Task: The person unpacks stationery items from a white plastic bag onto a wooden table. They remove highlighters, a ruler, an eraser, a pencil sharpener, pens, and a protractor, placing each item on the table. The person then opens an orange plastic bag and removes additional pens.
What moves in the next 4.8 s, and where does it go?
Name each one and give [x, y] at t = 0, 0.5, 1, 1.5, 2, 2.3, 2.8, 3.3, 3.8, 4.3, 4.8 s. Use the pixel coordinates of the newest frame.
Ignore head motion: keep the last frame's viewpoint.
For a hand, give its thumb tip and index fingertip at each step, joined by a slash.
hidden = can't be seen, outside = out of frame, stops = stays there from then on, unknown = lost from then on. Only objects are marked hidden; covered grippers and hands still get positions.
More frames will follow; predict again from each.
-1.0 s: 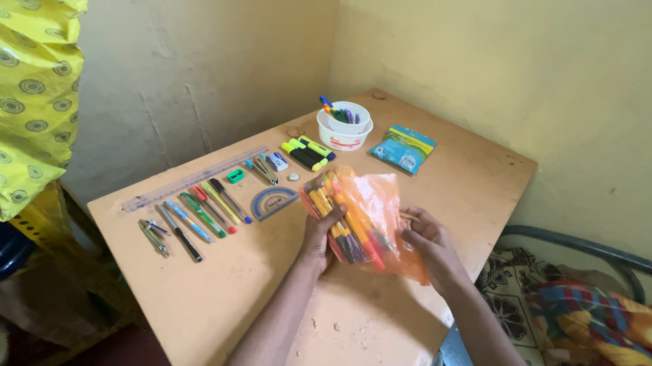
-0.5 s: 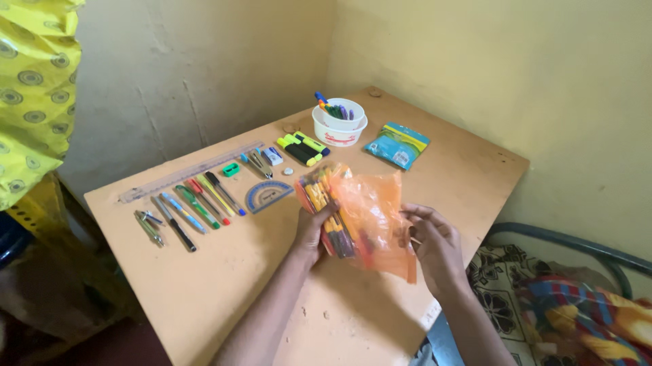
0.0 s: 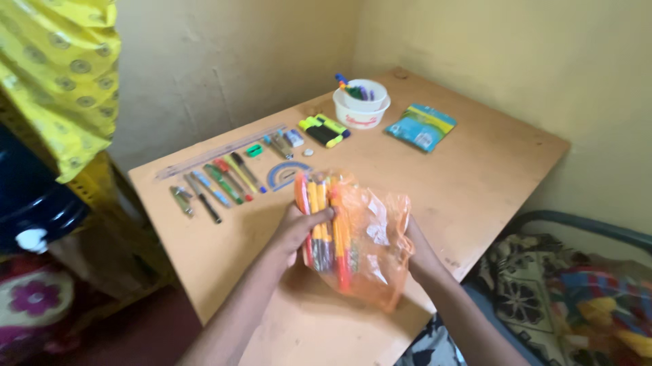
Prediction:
orange plastic bag of markers: [351, 239] [294, 247] [268, 248] [262, 256] [259, 259] [267, 262] [255, 271] [259, 261] [268, 266] [271, 269] [263, 266]
yellow marker with green cap: hidden hidden hidden hidden hidden [274, 263] [277, 277] [283, 259] [302, 254] [443, 205] [388, 154]
left hand: [334, 211]/[330, 196] [262, 233]/[254, 224] [282, 251]/[248, 268] [210, 255]/[222, 241] [223, 264]/[217, 253] [256, 295]/[236, 247] [275, 314]/[250, 245] [281, 295]/[248, 230] [276, 287]/[251, 237] [265, 268]/[254, 228] [262, 275]/[246, 231]
right hand: [378, 224]/[374, 204] [322, 220]/[319, 201] [271, 228]/[267, 211] [286, 236]/[275, 232] [289, 233]/[265, 230] [301, 239]/[296, 223] [280, 315]/[276, 237] [294, 293]/[287, 249] [325, 274]/[325, 259] [457, 169]/[461, 157] [385, 155]/[387, 148]

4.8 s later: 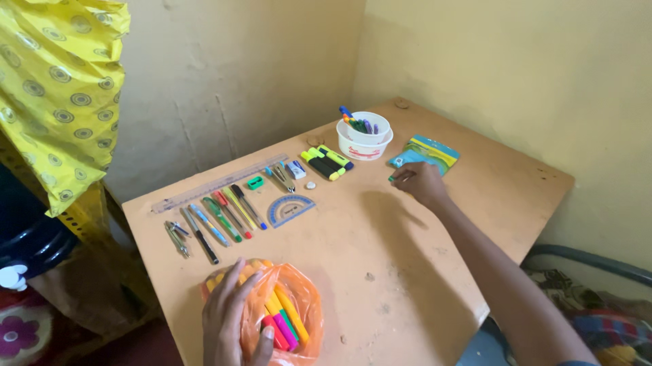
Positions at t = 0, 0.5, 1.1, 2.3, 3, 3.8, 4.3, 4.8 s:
orange plastic bag of markers: [271, 310] [267, 303] [268, 309] [269, 309] [271, 303] [263, 294] [268, 302] [279, 304]
yellow marker with green cap: [397, 182] [402, 201] [397, 191] [402, 188] stops
yellow marker with yellow-orange cap: [290, 312] [290, 312] [290, 312] [290, 312] [290, 312] [305, 304] [394, 275] [358, 246]
left hand: [270, 320]/[253, 272] [266, 314]/[244, 265] [261, 314]/[245, 269] [253, 318]/[240, 268] [267, 310]/[245, 264] [252, 306]/[238, 271] [252, 319]/[238, 275] [274, 316]/[253, 269]
right hand: [395, 183]/[396, 176] [398, 173]/[402, 168] [413, 209]/[416, 199] [414, 205]/[424, 190] [340, 291]/[336, 281] [328, 342]/[319, 319] [392, 267]/[401, 256] [392, 271]/[387, 257]

